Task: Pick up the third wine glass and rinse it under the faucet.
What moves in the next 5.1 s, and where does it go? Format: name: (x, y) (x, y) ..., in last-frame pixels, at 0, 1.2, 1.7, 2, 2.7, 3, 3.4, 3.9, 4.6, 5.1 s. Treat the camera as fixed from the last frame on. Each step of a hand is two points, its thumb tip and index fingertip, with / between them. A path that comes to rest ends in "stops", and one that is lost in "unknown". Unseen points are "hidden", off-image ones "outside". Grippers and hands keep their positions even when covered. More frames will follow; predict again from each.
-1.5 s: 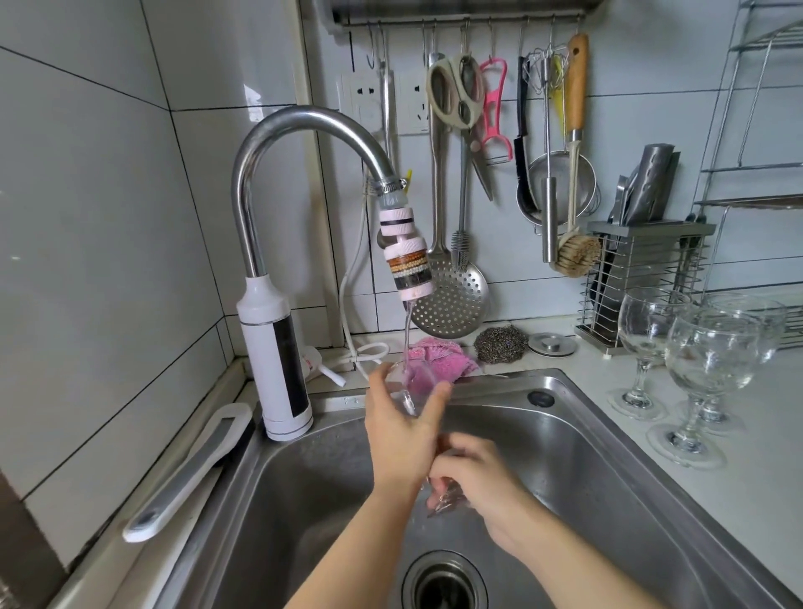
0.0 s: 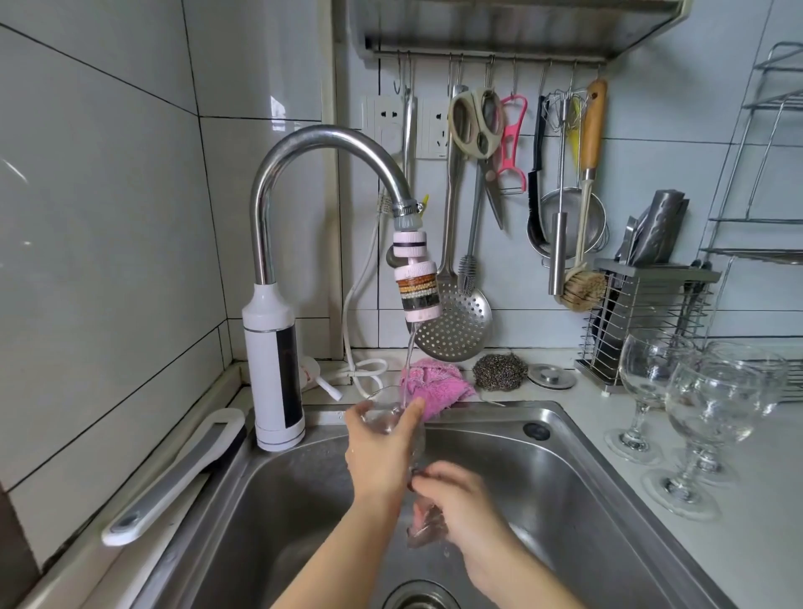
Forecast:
clear wine glass: (408, 458) (410, 468) (426, 456) (458, 466) (427, 437) (411, 460) (425, 447) (425, 452) (408, 465) (402, 471)
left hand: (423, 397)/(377, 398) (417, 398)/(390, 404) (465, 452)/(431, 410) (478, 481)/(473, 423) (428, 415)/(423, 422) (386, 409)/(408, 428) (434, 423)/(446, 442) (437, 438)/(429, 434) (420, 433)/(424, 439) (398, 418)/(420, 445)
right hand: (412, 490)/(412, 496) (417, 486)/(406, 510) (450, 475)/(430, 491) (496, 416)/(483, 435) (451, 432)/(429, 432) (394, 492)/(412, 476) (399, 484)/(421, 456) (395, 488)/(420, 454) (391, 514)/(418, 476) (387, 526)/(410, 481)

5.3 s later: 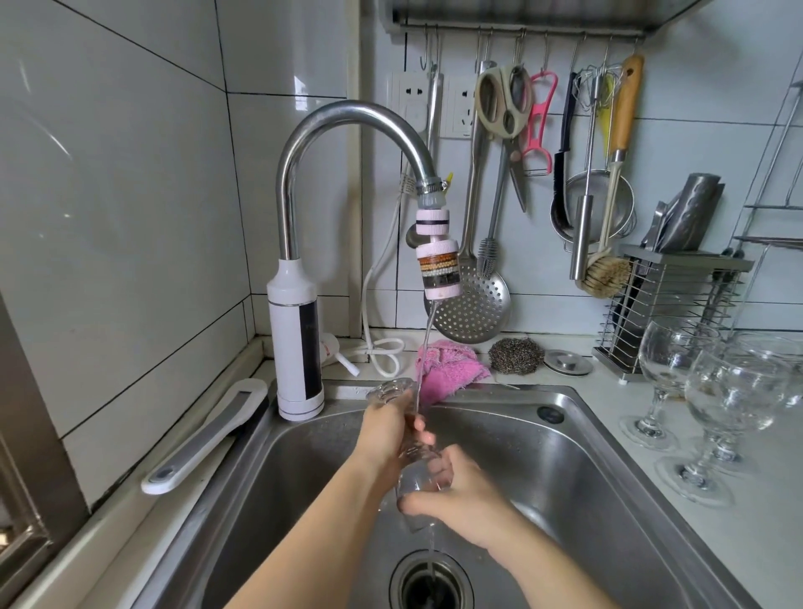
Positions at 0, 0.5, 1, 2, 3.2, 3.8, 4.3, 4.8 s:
clear wine glass: (412, 455) (429, 457) (437, 448) (435, 450) (435, 453) (427, 455) (436, 459) (447, 450)
left hand: (410, 399)/(418, 416) (421, 378)/(429, 395) (421, 386)/(434, 385) (423, 387)/(431, 385) (427, 392)/(434, 384) (422, 384)/(413, 383) (420, 397)/(432, 387) (362, 390)/(363, 378)
right hand: (397, 506)/(424, 470) (416, 520)/(435, 458) (429, 511)/(445, 437) (427, 518)/(441, 443) (424, 522)/(438, 455) (423, 520)/(428, 450) (424, 523)/(437, 458) (433, 522)/(451, 466)

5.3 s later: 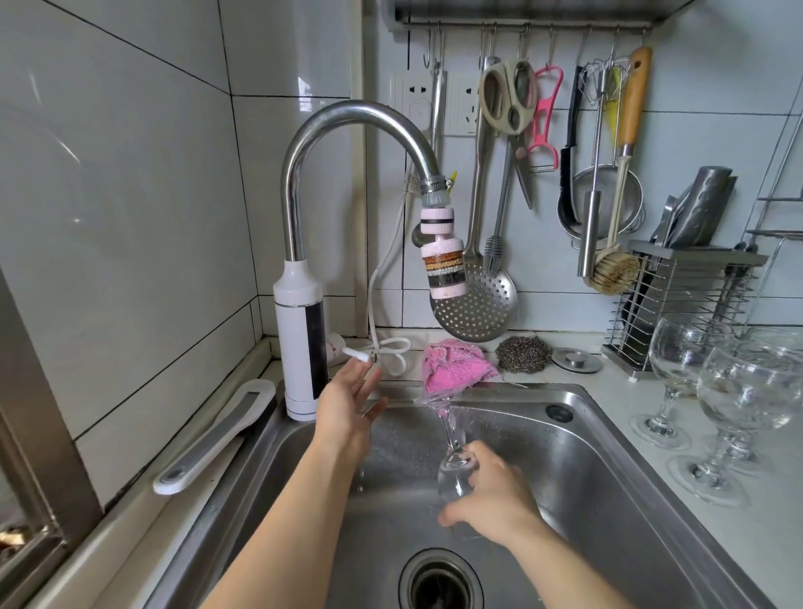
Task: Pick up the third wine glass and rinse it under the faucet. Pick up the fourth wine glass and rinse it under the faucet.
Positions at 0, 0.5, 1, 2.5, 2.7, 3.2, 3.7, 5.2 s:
clear wine glass: (454, 455) (454, 452) (470, 422) (606, 432) (752, 436) outside outside outside
left hand: (361, 370)/(364, 357) (380, 373)/(390, 375) (456, 407)/(480, 437) (650, 436)/(611, 373) outside/(737, 356) outside outside outside
right hand: (439, 522)/(459, 464) (435, 516)/(458, 464) (435, 459)/(459, 425) (616, 588)/outside (619, 591)/outside (630, 593)/outside outside outside

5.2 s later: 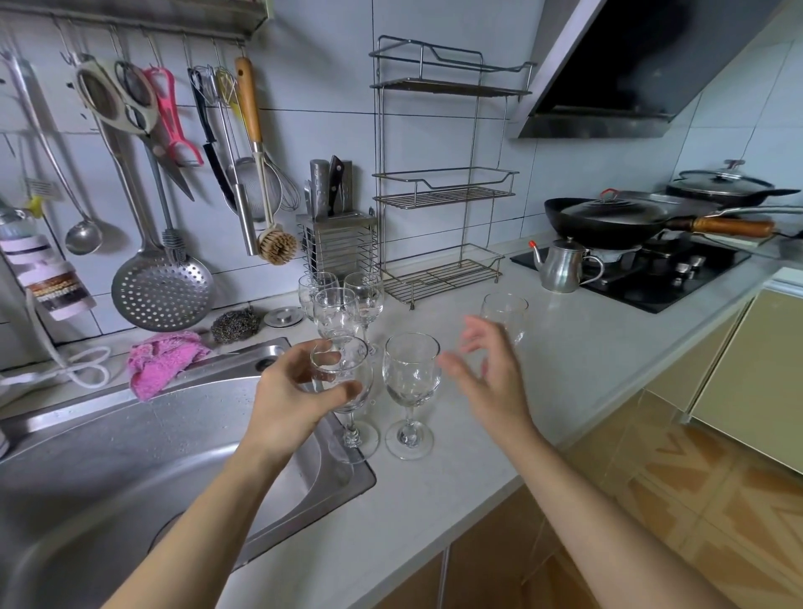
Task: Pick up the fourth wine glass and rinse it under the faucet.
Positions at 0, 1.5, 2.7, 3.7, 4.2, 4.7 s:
clear wine glass: (345, 396) (410, 367) (423, 363) (415, 374) stops
clear wine glass: (339, 320) (339, 320) (339, 320) (339, 320) (328, 337) (323, 340)
clear wine glass: (410, 390) (459, 353) (460, 342) stops
left hand: (358, 389)/(335, 350) (432, 359)/(398, 321) (442, 370)/(406, 316) (226, 441)/(222, 439) (231, 448)/(222, 439) (233, 447)/(222, 439)
right hand: (439, 355)/(463, 324) (458, 343)/(471, 305) (466, 338)/(483, 279) (312, 327)/(329, 290) (313, 337)/(339, 300) (304, 342)/(323, 291)

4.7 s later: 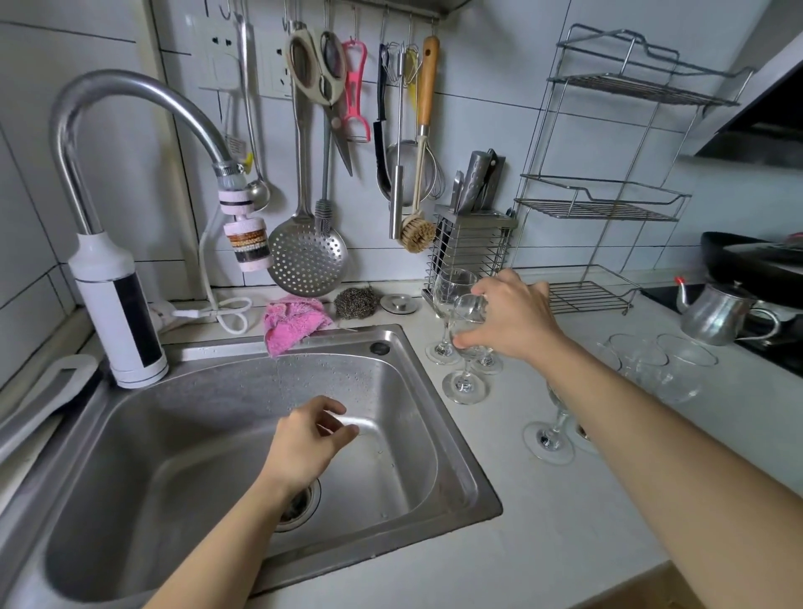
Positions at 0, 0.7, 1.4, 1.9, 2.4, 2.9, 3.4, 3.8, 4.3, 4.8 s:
clear wine glass: (470, 345) (295, 388) (305, 397) (294, 401) (294, 401) (294, 402) (292, 402) (297, 388) (284, 369) (285, 357)
left hand: (355, 428)/(346, 416) (305, 400)/(283, 342) (202, 308)/(210, 317) (202, 325)/(207, 328) (198, 332)/(204, 334) (195, 335)/(202, 338) (200, 338)/(210, 345) (223, 369)/(232, 359) (264, 375)/(266, 362) (273, 367)/(277, 370)
right hand: (448, 342)/(471, 292) (265, 399)/(304, 343) (273, 402)/(309, 370) (264, 406)/(302, 372) (265, 405)/(304, 372) (265, 406)/(304, 373) (265, 406)/(303, 373) (268, 391)/(304, 360) (269, 389)/(292, 344) (277, 389)/(296, 356)

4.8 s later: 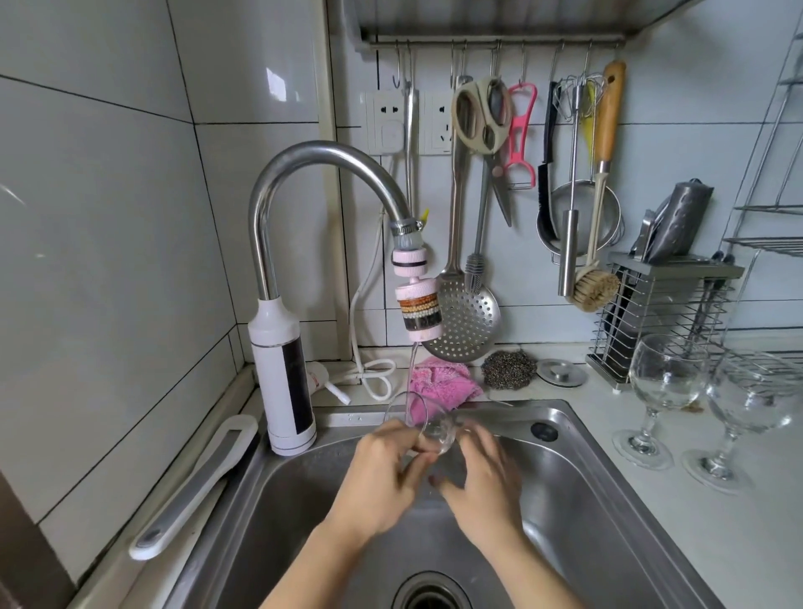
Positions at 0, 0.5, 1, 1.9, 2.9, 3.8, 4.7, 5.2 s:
clear wine glass: (437, 436) (449, 448) (454, 443) (454, 441) (451, 450) (452, 454) (446, 444) (447, 445)
left hand: (429, 452)/(435, 458) (452, 466)/(438, 461) (449, 458)/(433, 453) (451, 456)/(425, 454) (447, 467)/(430, 466) (441, 481)/(441, 476) (447, 453)/(420, 459) (445, 457)/(418, 454)
right hand: (427, 476)/(448, 436) (469, 471)/(462, 458) (465, 460)/(471, 460) (464, 461)/(470, 464) (458, 463)/(464, 467) (460, 462)/(461, 457) (452, 456)/(462, 465) (450, 454)/(460, 462)

